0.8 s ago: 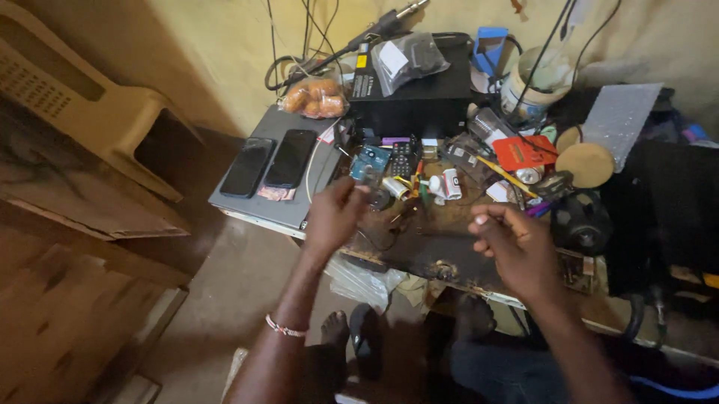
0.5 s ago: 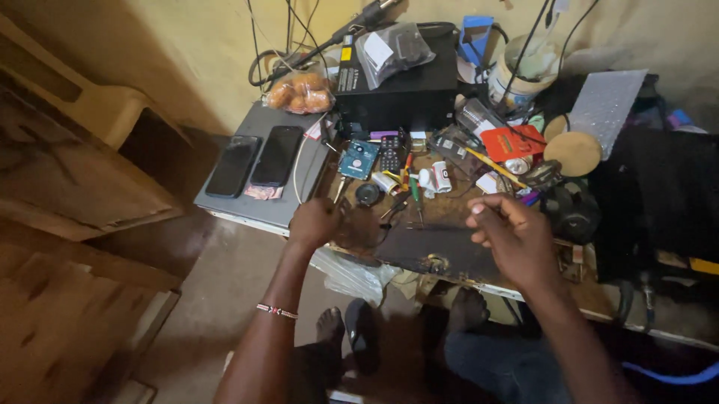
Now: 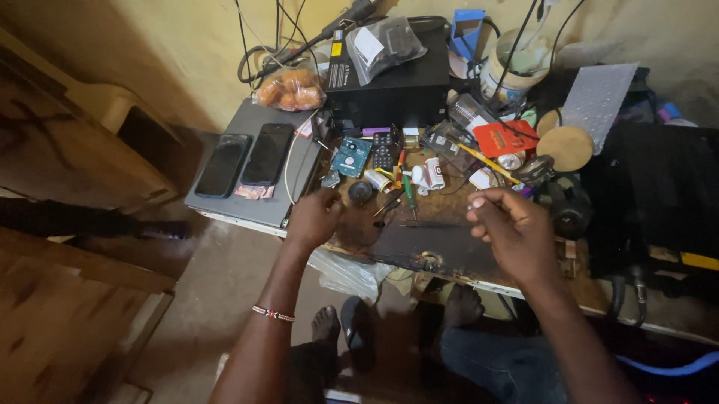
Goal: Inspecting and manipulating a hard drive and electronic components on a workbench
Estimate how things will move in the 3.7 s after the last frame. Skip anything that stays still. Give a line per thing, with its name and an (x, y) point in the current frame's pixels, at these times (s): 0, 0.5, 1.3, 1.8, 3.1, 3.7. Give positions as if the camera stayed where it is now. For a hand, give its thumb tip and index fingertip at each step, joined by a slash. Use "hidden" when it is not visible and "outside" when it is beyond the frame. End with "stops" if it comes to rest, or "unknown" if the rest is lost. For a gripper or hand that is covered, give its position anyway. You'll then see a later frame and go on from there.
left hand: (340, 204)/(341, 197) (372, 230)/(377, 210) (398, 247)/(394, 229) (396, 247)/(395, 227) (397, 248)/(395, 231) (400, 257)/(403, 235)
right hand: (478, 202)/(470, 199) (587, 170)/(581, 168) (663, 173)/(650, 165) (661, 175)/(650, 168) (439, 258)/(443, 248) (458, 231)/(455, 223)

